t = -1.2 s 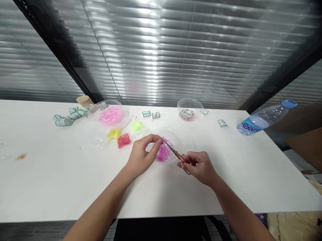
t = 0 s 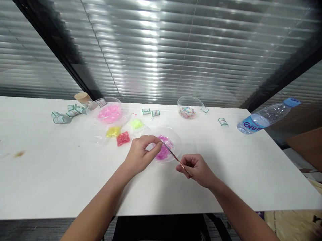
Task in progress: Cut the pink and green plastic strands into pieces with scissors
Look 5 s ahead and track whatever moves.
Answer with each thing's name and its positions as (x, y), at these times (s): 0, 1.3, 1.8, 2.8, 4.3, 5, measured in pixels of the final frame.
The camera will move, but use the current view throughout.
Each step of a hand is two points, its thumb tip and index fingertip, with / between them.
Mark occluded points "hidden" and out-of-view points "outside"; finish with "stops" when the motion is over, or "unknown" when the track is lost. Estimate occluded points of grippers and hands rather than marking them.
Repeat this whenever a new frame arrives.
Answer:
rose-gold handled scissors: (177, 159) (189, 142) (188, 142) (178, 136) (180, 139) (182, 138)
left hand: (160, 144)/(161, 148) (155, 135)/(158, 139) (158, 137)/(159, 139) (153, 132)/(156, 126) (155, 137)/(159, 130) (165, 140)/(165, 137)
right hand: (176, 166)/(186, 173) (187, 147)/(197, 158) (187, 149)/(196, 160) (182, 141)/(188, 136) (185, 143)/(190, 136) (189, 143)/(198, 131)

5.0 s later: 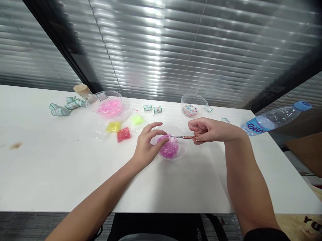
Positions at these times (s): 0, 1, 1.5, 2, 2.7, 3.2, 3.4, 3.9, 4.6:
rose-gold handled scissors: (185, 137) (184, 137) (185, 139) (183, 136) (178, 137) (179, 138) (183, 137) (184, 138) (186, 139)
right hand: (193, 143)/(203, 131) (189, 143)/(200, 132) (190, 145)/(200, 133) (189, 141)/(199, 132) (182, 142)/(189, 135) (183, 144)/(189, 137) (186, 144)/(196, 134) (191, 143)/(203, 132) (190, 145)/(202, 134)

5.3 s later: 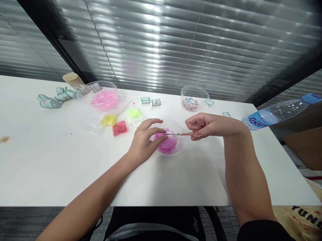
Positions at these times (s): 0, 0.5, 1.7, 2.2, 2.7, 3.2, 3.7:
rose-gold handled scissors: (185, 134) (185, 126) (188, 145) (185, 143) (195, 140) (190, 148) (192, 151)
left hand: (166, 136)/(167, 133) (162, 131)/(164, 132) (162, 132)/(162, 134) (163, 132)/(161, 134) (161, 132)/(165, 131) (168, 139)/(170, 134) (169, 142)/(172, 141)
right hand: (191, 140)/(202, 129) (196, 134)/(206, 124) (197, 152)/(204, 147) (189, 152)/(198, 143) (201, 150)/(214, 149) (191, 156)/(201, 160) (192, 159)/(200, 160)

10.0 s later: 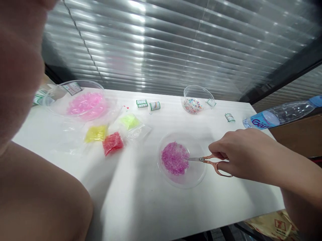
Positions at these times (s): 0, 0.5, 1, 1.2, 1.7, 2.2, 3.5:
rose-gold handled scissors: (206, 160) (200, 155) (201, 157) (201, 157) (202, 157) (202, 159) (204, 164)
right hand: (225, 160)/(230, 165) (211, 164)/(219, 165) (210, 167)/(215, 168) (212, 169)/(218, 170) (211, 169)/(219, 169) (211, 172)/(222, 169) (211, 176)/(219, 173)

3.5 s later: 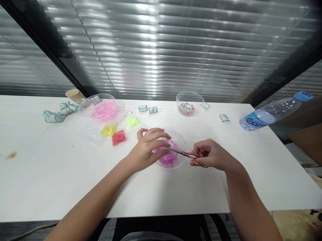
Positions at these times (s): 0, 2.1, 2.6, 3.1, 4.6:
rose-gold handled scissors: (186, 154) (190, 144) (189, 143) (188, 144) (178, 147)
right hand: (190, 163)/(199, 163) (195, 152)/(205, 153) (193, 151)/(203, 152) (194, 152)/(203, 153) (181, 150)/(193, 149)

